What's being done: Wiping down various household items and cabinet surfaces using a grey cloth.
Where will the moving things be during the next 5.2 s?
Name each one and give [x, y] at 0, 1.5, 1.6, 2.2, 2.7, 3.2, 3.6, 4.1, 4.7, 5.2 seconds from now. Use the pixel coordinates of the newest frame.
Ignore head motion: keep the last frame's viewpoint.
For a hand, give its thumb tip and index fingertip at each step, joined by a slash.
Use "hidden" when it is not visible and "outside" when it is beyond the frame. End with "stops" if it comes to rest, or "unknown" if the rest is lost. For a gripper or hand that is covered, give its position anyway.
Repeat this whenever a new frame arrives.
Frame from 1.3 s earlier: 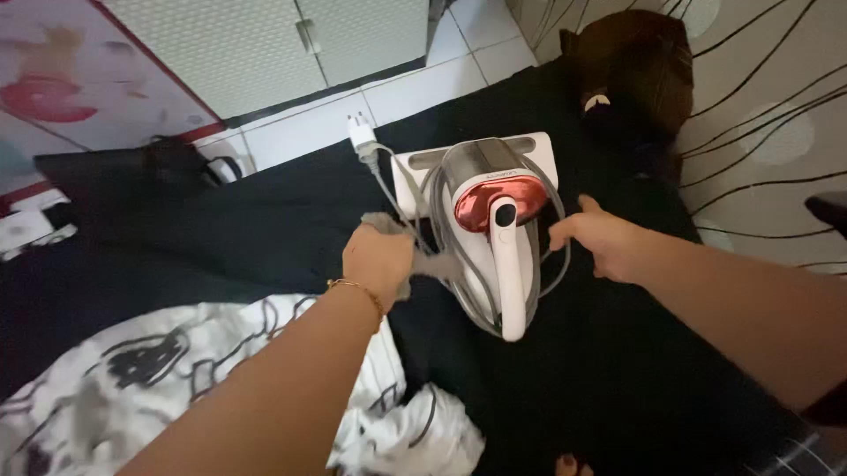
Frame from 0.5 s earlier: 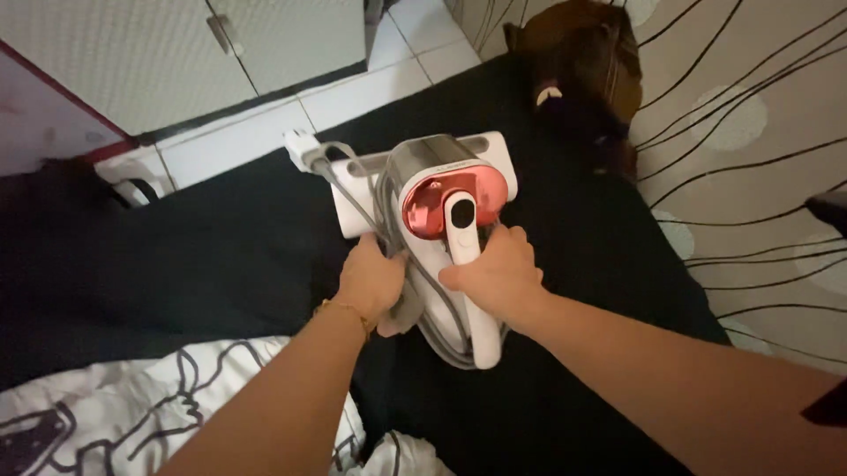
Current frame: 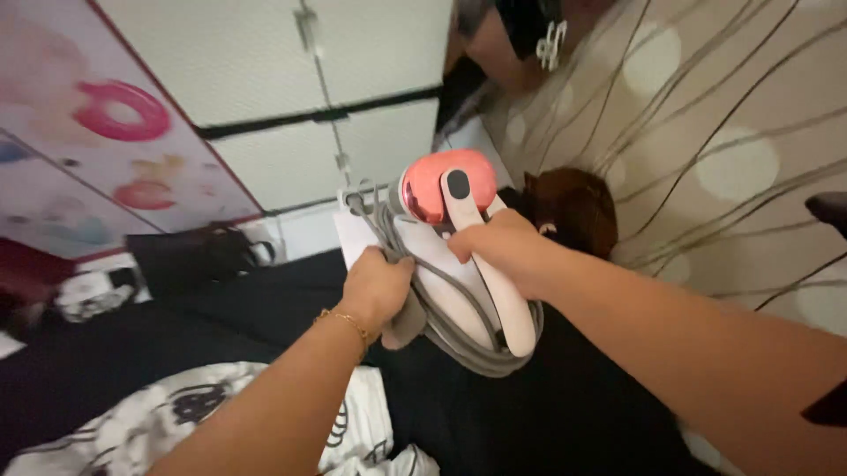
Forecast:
white and red handheld vacuum cleaner: [447, 251] outside outside outside outside outside outside outside stops
grey cloth with pink underside: [405, 321] outside outside outside outside [94, 469] [119, 453] outside outside outside
left hand: [412, 262]/[390, 267] outside outside outside outside [29, 448]/[72, 432] [50, 435]/[115, 417] outside outside outside
right hand: [460, 257]/[455, 244] outside outside outside outside outside outside outside/[181, 395] outside outside

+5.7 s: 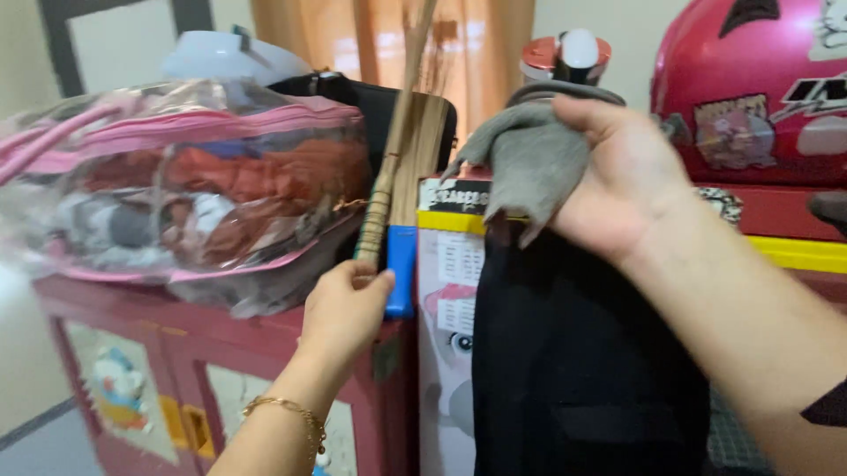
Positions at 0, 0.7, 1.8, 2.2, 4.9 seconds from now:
grey cloth with pink underside: [527, 161] [492, 183] [500, 181] [486, 189] outside
pair of stick brooms: [404, 165] [400, 161] [400, 139] [304, 85] [581, 435]
left hand: [389, 276]/[380, 279] [398, 272]/[373, 268] [397, 249]/[395, 257] [341, 209]/[346, 218] unknown
right hand: [555, 106]/[512, 113] [496, 122]/[485, 127] [503, 132]/[498, 130] [487, 133]/[482, 133] outside

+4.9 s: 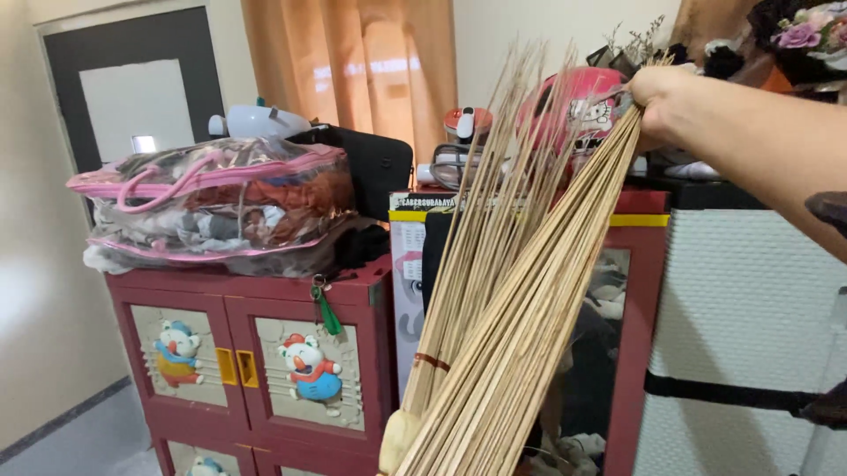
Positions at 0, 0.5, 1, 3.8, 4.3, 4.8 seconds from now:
grey cloth with pink underside: [627, 95] [653, 103] [686, 113] outside [833, 170] [814, 154]
pair of stick brooms: [496, 317] [457, 262] [366, 133] [323, 133] [325, 134] [316, 120]

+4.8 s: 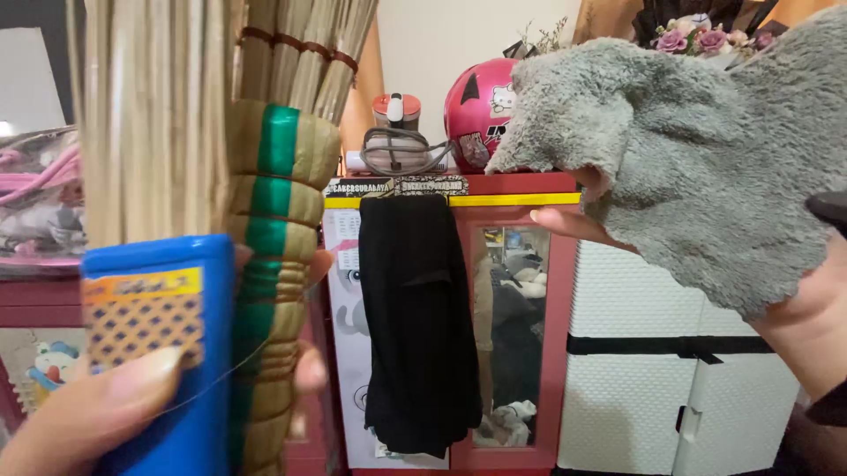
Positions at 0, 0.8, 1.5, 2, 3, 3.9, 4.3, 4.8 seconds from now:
grey cloth with pink underside: [688, 159] [739, 197] [621, 164] [645, 159] [624, 176] [503, 178] [528, 134] [615, 84]
pair of stick brooms: [212, 119] [389, 22] [403, 23] [433, 52] [417, 68] [454, 51] [498, 37] [513, 45]
left hand: [167, 359]/[262, 283] [419, 79]/[391, 39] [428, 67]/[425, 60] [453, 95]/[457, 87] [446, 101]/[446, 101] [476, 71]/[475, 79] [525, 64]/[470, 64] [535, 56]/[505, 42]
right hand: [826, 115]/[783, 57] [826, 92]/[678, 117] [669, 112]/[595, 129] [699, 102]/[618, 112] [679, 119]/[605, 122] [491, 151]/[480, 154] [531, 84]/[510, 95] [648, 13]/[616, 36]

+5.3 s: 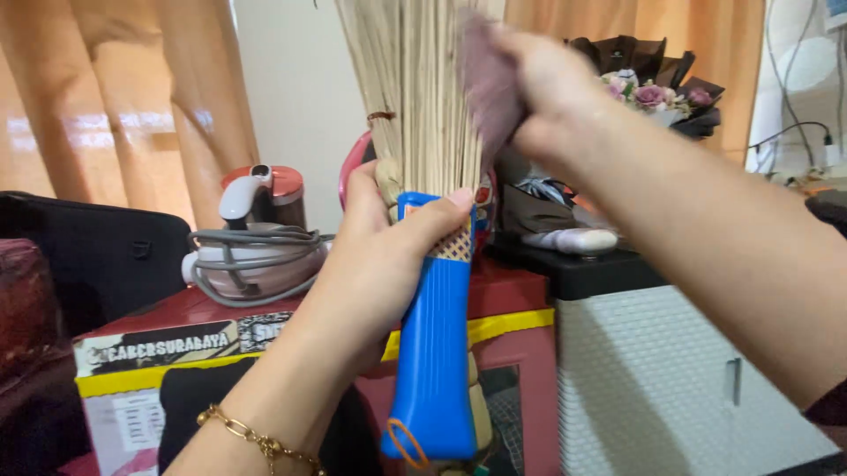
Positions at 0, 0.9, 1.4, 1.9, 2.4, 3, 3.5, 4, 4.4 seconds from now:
grey cloth with pink underside: [487, 86] [501, 248] [450, 263] [405, 307] [381, 314] [393, 284] [409, 269] stops
pair of stick brooms: [423, 132] [453, 58] [382, 71] [347, 120] [334, 143] stops
left hand: [460, 194]/[416, 160] [470, 69]/[430, 55] [412, 108]/[356, 59] [377, 166]/[309, 137] [358, 166]/[318, 159] [369, 188]/[299, 141] [369, 213]/[309, 159] [366, 215]/[317, 197] [358, 191]/[323, 169]
right hand: [485, 27]/[460, 37] [454, 195]/[451, 189] [364, 210]/[375, 196] [345, 249]/[380, 250] [326, 252]/[371, 257] [364, 217]/[385, 234] [401, 204]/[402, 209] [406, 204]/[405, 206] [410, 222]/[408, 211]

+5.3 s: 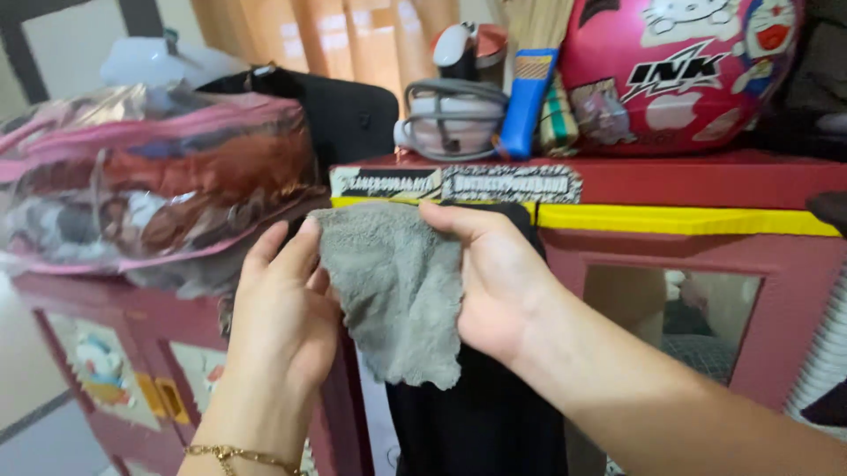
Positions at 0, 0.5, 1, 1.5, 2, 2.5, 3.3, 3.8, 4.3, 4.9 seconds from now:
grey cloth with pink underside: [394, 288] [341, 324] [321, 324] [332, 288] [341, 289] [361, 244] [418, 277] [389, 348] [396, 435] [354, 451]
black fabric gloves: hidden [304, 232] [304, 232] [347, 235] [352, 235] [282, 237] [169, 299] [227, 428] outside outside
left hand: [308, 228]/[288, 221] [289, 276]/[304, 272] [285, 257]/[311, 261] [350, 238]/[349, 223] [347, 247]/[331, 231] [261, 205]/[266, 197] [72, 275]/[138, 255] [188, 383]/[221, 352] outside outside
right hand: [427, 203]/[378, 213] [375, 254]/[333, 255] [320, 325]/[295, 309] [373, 250]/[324, 240] [374, 249]/[334, 242] [393, 216]/[366, 206] [449, 249]/[410, 225] [419, 309]/[380, 299] [424, 381]/[374, 383] [381, 400]/[336, 401]

